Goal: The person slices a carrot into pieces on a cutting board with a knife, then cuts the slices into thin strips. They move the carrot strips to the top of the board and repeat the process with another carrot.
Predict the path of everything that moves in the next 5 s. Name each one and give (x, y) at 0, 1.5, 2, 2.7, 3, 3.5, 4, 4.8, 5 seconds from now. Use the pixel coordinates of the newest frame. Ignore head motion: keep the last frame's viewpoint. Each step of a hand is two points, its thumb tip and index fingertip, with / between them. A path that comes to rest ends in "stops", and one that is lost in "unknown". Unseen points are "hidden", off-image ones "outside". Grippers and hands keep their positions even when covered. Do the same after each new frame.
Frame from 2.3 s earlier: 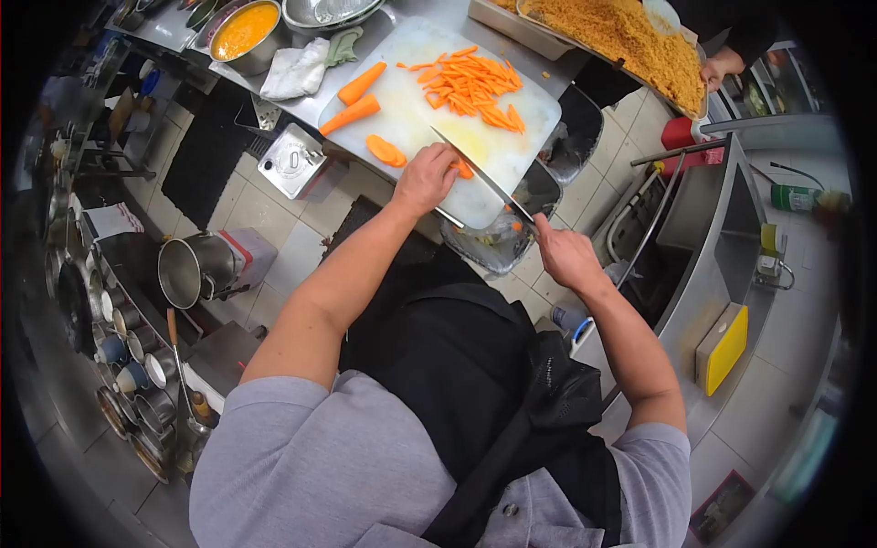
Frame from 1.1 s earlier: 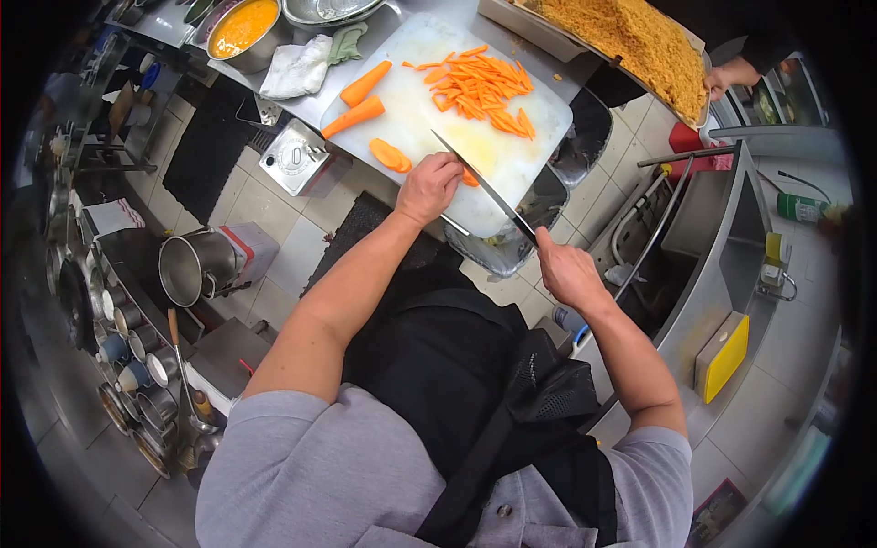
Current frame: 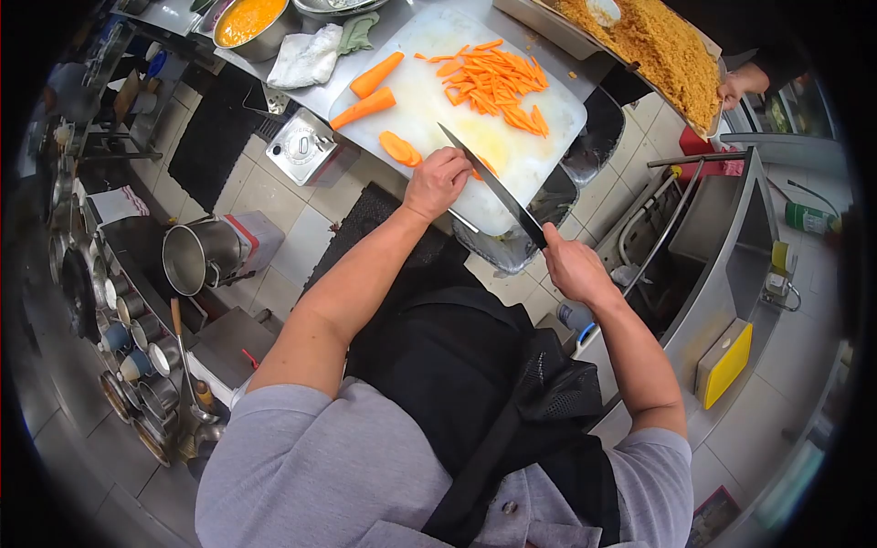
chef's knife with yellow handle: (506, 197) (504, 185) (505, 185) (498, 177) (496, 180) (492, 175) (490, 179) stops
stack of carrot slices: (400, 148) (474, 168) (478, 169) (477, 170) (476, 171) (475, 168) stops
right hand: (548, 250)/(552, 238) (540, 238)/(545, 226) (542, 234)/(548, 225) (547, 230)/(546, 220) (540, 230)/(542, 220) (532, 224)/(536, 214) (536, 236)/(536, 226) (537, 239)/(536, 227) (531, 236)/(529, 221)

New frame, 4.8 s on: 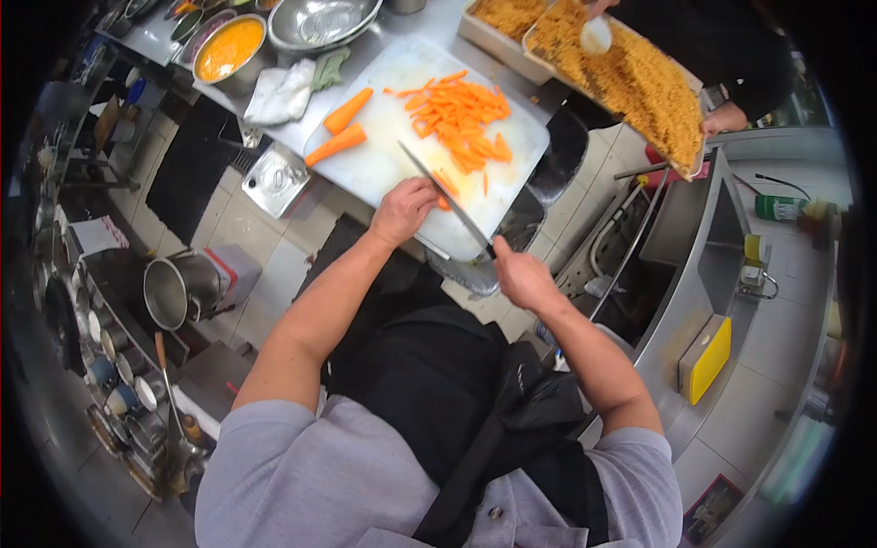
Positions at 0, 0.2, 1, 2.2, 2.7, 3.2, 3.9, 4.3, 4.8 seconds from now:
chef's knife with yellow handle: (462, 215) (457, 212) (450, 201) (451, 216) (497, 201) (491, 192) (555, 184) (574, 279) (484, 252)
stack of carrot slices: (444, 193) (445, 192) (449, 187) (445, 189) (451, 168) hidden hidden hidden hidden
left hand: (434, 199)/(437, 193) (435, 197)/(438, 190) (435, 198)/(438, 192) (429, 197)/(429, 196) (437, 142)/(431, 135) (371, 210)/(366, 205) (507, 177)/(521, 153) (451, 114)/(463, 78) (366, 142)/(374, 123)
right hand: (506, 261)/(503, 250) (500, 259)/(497, 245) (489, 250)/(488, 238) (480, 260)/(485, 248) (519, 242)/(527, 234) (533, 214)/(532, 206) (573, 200)/(582, 188) (569, 290)/(582, 268) (509, 290)/(514, 273)

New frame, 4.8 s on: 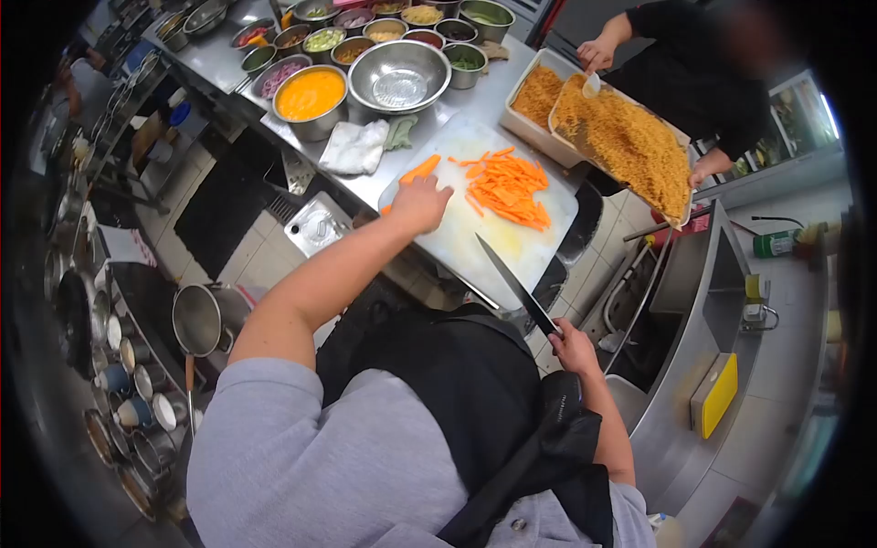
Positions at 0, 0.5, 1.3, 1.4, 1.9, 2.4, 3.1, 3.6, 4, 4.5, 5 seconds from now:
chef's knife with yellow handle: (529, 301) (526, 289) (561, 299) (566, 309) (549, 322) (563, 309) (553, 307) (545, 296) (541, 292) (533, 289) (545, 283)
long peeled carrot: (403, 203) (470, 231) (513, 225) (513, 225) (513, 225) (513, 225) (513, 225) (513, 225) (513, 225) (513, 225) (471, 219)
small carrot piece: hidden hidden hidden hidden hidden (501, 245) (504, 245) (513, 259) (513, 259) (508, 257) hidden
left hand: (440, 202)/(446, 187) (458, 223)/(462, 205) (477, 168)/(480, 158) (475, 167)/(478, 158) (502, 190)/(495, 183) (499, 246)/(494, 241) (510, 251)/(500, 238) (508, 256)/(511, 250) (507, 254)/(509, 250) (504, 253)/(505, 249) (467, 187)/(466, 177)
right hand: (550, 332)/(553, 318) (546, 324)/(551, 325) (572, 336)/(575, 340) (574, 348)/(576, 353) (564, 358)/(563, 355) (570, 346)/(569, 339) (570, 346)/(573, 339) (575, 341)/(573, 333) (570, 338)/(568, 329) (560, 331)/(561, 322) (574, 316)/(575, 307)

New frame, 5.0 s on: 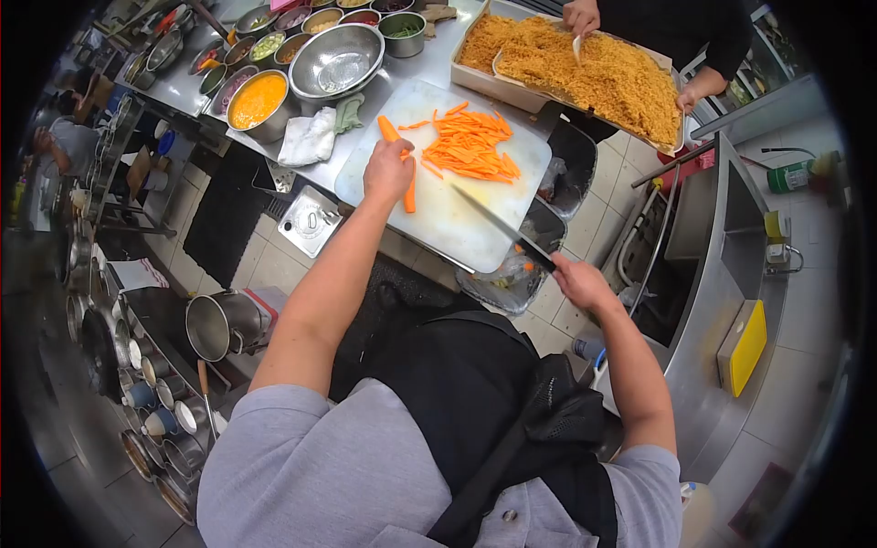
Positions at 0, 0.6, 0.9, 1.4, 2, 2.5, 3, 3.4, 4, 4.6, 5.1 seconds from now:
chef's knife with yellow handle: (518, 238) (518, 232) (536, 234) (598, 309) (591, 328) (523, 267) (495, 248) (499, 254) (490, 251) (485, 251) (481, 247)
long peeled carrot: (408, 184) (431, 204) (427, 200) (427, 200) (427, 200) (430, 209) (444, 226) (447, 225) (446, 226) stops
left hand: (411, 152)/(409, 142) (428, 196)/(423, 164) (494, 232)/(521, 211) (511, 222)/(516, 216) (459, 150)/(474, 140) (425, 216)/(430, 199) (445, 234)/(450, 222) (444, 230)/(452, 224) (443, 229)/(451, 220) (440, 227)/(448, 219) (437, 226)/(444, 218)
right hand: (556, 271)/(556, 261) (554, 276)/(551, 262) (570, 278)/(565, 248) (593, 340)/(603, 311) (584, 342)/(594, 315) (549, 301)/(547, 290) (531, 279)/(531, 268) (539, 288)/(538, 278) (531, 288)/(531, 278) (525, 290)/(527, 281) (518, 285)/(520, 276)

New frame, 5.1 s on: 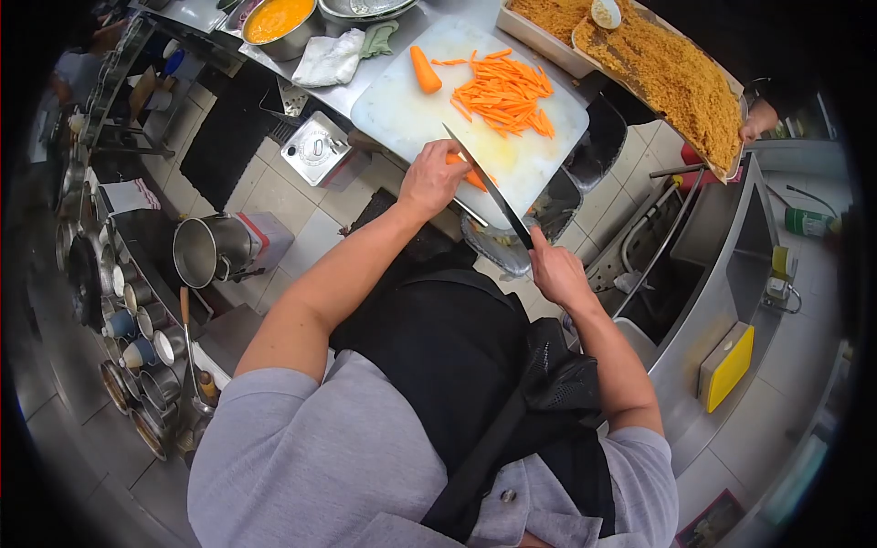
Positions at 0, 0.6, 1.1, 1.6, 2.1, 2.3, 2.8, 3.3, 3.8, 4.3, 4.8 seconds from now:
chef's knife with yellow handle: (503, 203) (498, 199) (490, 197) (491, 199) (493, 197) (485, 195) (487, 196) (487, 193) (477, 193) (481, 194) (476, 188)
long peeled carrot: (465, 171) (459, 167) (455, 165) (455, 167) (455, 165) (453, 165) (449, 163) (451, 162) (445, 161) stops
left hand: (459, 171)/(469, 164) (453, 169)/(467, 160) (450, 165)/(459, 156) (450, 166)/(458, 156) (450, 164)/(455, 155) (450, 165)/(455, 154) (447, 163)/(450, 151) (445, 159)/(447, 147) stops
right hand: (535, 250)/(539, 242) (529, 248)/(533, 236) (519, 243)/(524, 233) (518, 246)/(525, 236) (522, 244)/(529, 233) (513, 243)/(518, 234) (518, 247)/(525, 238) (517, 240)/(524, 230) (508, 244)/(511, 233) (512, 246)/(520, 237) (504, 234)/(511, 225)

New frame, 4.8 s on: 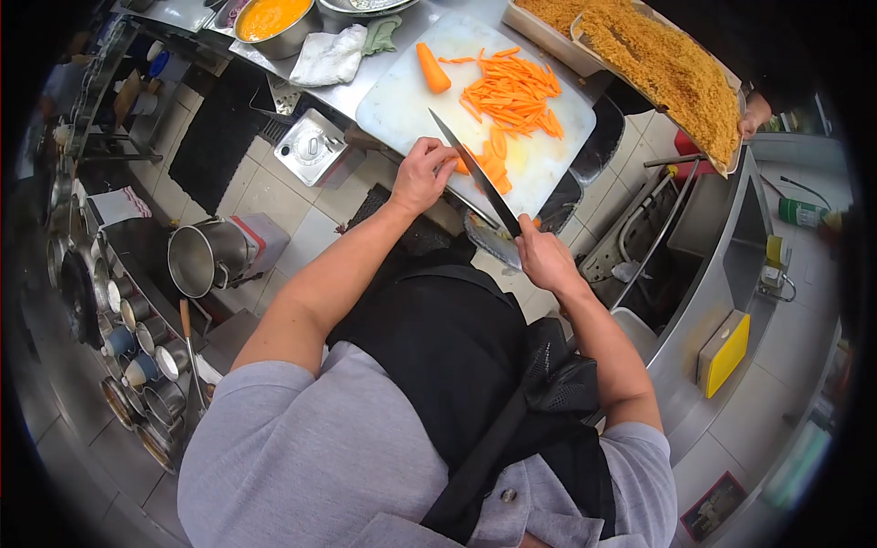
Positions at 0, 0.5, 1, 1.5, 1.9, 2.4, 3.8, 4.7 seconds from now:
chef's knife with yellow handle: (491, 192) (482, 193) (490, 196) (488, 189) (476, 189) (484, 192) (504, 189) (519, 205)
long peeled carrot: (456, 164) (453, 163) (453, 163) (451, 161) (450, 162) (447, 164) (452, 160) (491, 131)
left hand: (453, 160)/(454, 152) (453, 158)/(452, 152) (452, 158)/(451, 151) (448, 159)/(451, 151) (449, 160)/(449, 152) (448, 160)/(446, 154) (448, 164)/(448, 147) (478, 115)/(483, 111)
right hand: (519, 238)/(526, 229) (509, 237)/(517, 229) (522, 248)/(530, 238) (519, 237)/(526, 228) (505, 234)/(511, 225) (515, 241)/(523, 232) (525, 237)/(534, 227) (558, 254)/(557, 225)

